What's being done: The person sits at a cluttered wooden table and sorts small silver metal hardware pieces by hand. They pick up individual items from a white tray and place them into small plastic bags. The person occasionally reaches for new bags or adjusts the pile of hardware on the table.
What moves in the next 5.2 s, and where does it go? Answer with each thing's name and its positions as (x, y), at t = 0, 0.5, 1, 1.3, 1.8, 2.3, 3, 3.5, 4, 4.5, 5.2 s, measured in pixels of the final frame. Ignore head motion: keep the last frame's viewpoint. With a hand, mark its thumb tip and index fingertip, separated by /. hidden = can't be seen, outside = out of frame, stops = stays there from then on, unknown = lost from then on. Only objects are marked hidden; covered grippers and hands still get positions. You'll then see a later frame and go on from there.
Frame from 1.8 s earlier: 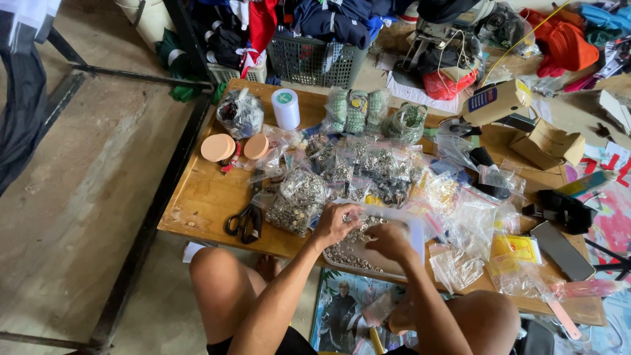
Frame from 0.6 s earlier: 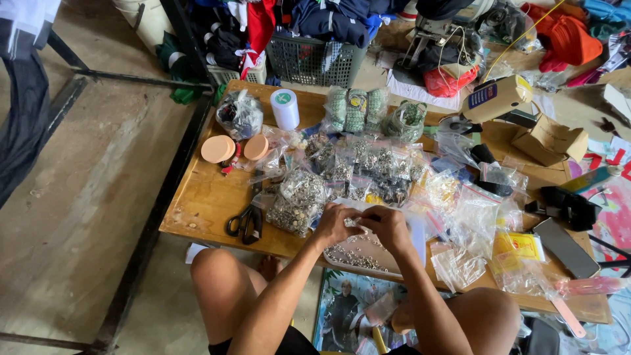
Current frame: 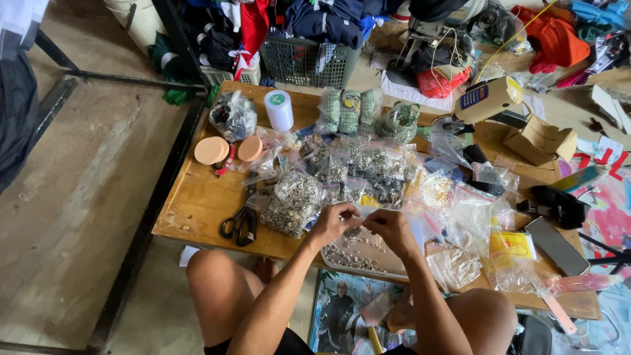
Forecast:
small clear zip bag of silver hardware: (354, 226) (364, 221) (371, 223) (371, 222) (370, 221) (335, 168) (341, 151) (350, 166) (353, 154) (337, 162) (345, 158)
left hand: (366, 224)/(362, 217) (366, 212)/(367, 214) (374, 211)/(375, 214) (377, 214)/(377, 218) (379, 228)/(375, 229) (341, 178)/(340, 178) (354, 164)/(346, 161) (359, 191)/(353, 192) (362, 157)/(352, 147) (346, 200)/(337, 197) (361, 172)/(359, 154)
right hand: (365, 224)/(365, 224) (371, 215)/(372, 212) (377, 217)/(377, 219) (375, 216)/(376, 220) (382, 208)/(384, 213) (395, 206)/(394, 208) (392, 208)/(391, 211) (392, 209)/(391, 211) (394, 207)/(393, 209) (389, 210)/(389, 211) (395, 209)/(394, 212)

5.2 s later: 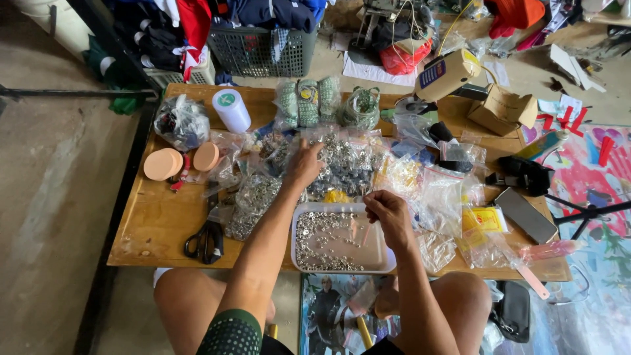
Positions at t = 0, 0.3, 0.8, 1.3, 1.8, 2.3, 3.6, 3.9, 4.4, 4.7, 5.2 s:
left hand: (326, 164)/(323, 145) (313, 184)/(309, 188) (295, 209)/(299, 203) (292, 207)/(292, 205) (287, 191)/(290, 190) (299, 155)/(302, 159) (319, 175)/(317, 169) (336, 179)/(338, 177) (340, 192)/(343, 194) (355, 160)/(353, 165) (355, 176)/(358, 148)
right hand: (364, 199)/(364, 202) (359, 202)/(359, 204) (348, 234)/(345, 223) (358, 235)/(352, 229) (351, 236)/(349, 228) (349, 234)/(349, 226) (333, 234)/(337, 214) stops

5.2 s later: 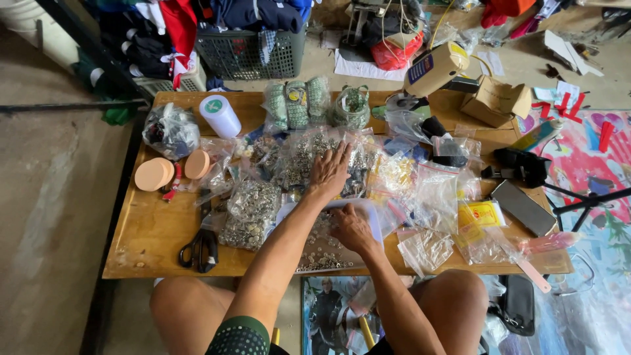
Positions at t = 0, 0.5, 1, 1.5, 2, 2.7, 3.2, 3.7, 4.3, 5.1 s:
small clear zip bag with red seal: hidden (331, 217) (328, 220) (325, 216) (329, 224) (325, 227) (318, 228) (319, 229) (319, 228) (322, 219)
left hand: (348, 173)/(349, 145) (316, 216)/(318, 215) (328, 233)/(329, 229) (333, 223)/(327, 200) (334, 224)/(330, 221) (322, 226)/(324, 225) (323, 222)/(315, 228) (323, 224)/(317, 227) (318, 222)/(316, 227) (324, 227)/(311, 230)
right hand: (329, 233)/(331, 213) (339, 230)/(338, 218) (332, 226)/(331, 221) (332, 218)/(332, 219) (334, 219)/(332, 214) (331, 230)/(325, 216) (322, 230)/(318, 212) (327, 226)/(324, 218) (318, 231)/(324, 229) (333, 214)/(335, 207)

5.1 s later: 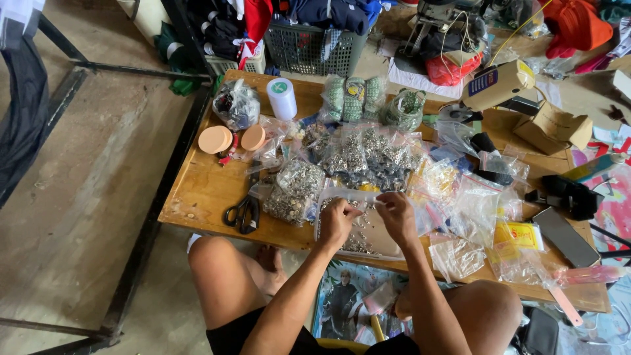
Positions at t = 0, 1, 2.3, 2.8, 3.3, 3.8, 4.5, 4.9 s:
small clear zip bag with red seal: (364, 207) (360, 211) (355, 208) (363, 212) (365, 205) (366, 210) (359, 214) (356, 223)
left hand: (365, 215)/(352, 215) (354, 212)/(355, 217) (361, 209)/(360, 209) (367, 225)/(371, 209) (352, 226)/(358, 180) (373, 224)/(376, 212) (371, 225)/(375, 210) (363, 231)/(373, 216)
right hand: (375, 204)/(378, 199) (368, 217)/(368, 205) (355, 226)/(362, 227) (363, 212)/(365, 217) (379, 200)/(376, 209) (361, 215)/(364, 219) (361, 221)/(358, 214) (364, 227)/(357, 200)

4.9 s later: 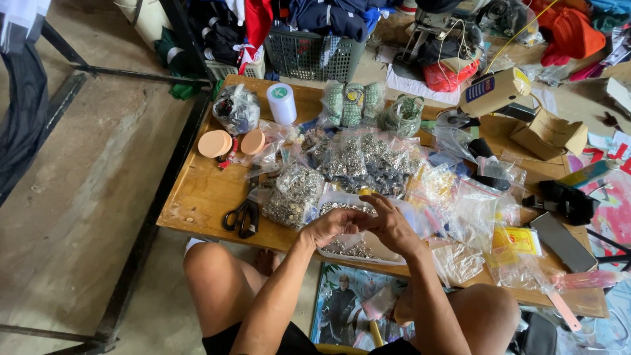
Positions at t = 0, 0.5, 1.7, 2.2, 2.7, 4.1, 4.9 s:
small clear zip bag with red seal: (355, 223) (357, 224) (337, 203) (346, 211) (362, 220) (366, 216) (359, 220)
left hand: (362, 231)/(372, 217) (367, 245)/(374, 215) (351, 208)/(341, 194) (352, 220)/(350, 205) (363, 229)/(362, 216) (367, 231)/(366, 215) (369, 235)/(364, 207)
right hand: (362, 228)/(356, 200) (368, 224)/(361, 225) (327, 228)/(330, 214) (353, 239)/(351, 233) (372, 217)/(371, 209) (367, 213)/(371, 210) (366, 215)/(369, 203)

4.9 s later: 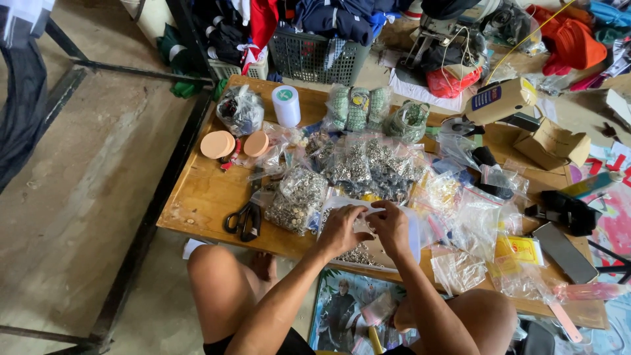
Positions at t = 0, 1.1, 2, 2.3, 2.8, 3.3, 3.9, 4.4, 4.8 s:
small clear zip bag with red seal: (362, 223) (356, 227) (353, 226) (353, 227) (355, 229) (354, 226) (348, 219) (348, 218) (357, 226)
left hand: (371, 238)/(367, 211) (370, 240)/(363, 221) (365, 237)/(362, 220) (367, 239)/(363, 220) (369, 247)/(363, 225) (368, 238)/(363, 220) (363, 229)/(353, 215) (362, 228)/(352, 215) (364, 237)/(358, 221)
right hand: (369, 218)/(372, 206) (363, 221)/(364, 210) (358, 226)/(361, 212) (357, 225)/(360, 214) (358, 230)/(359, 212) (363, 223)/(361, 210) (350, 248)/(348, 246) (343, 260)/(345, 261) (376, 234)/(372, 228)

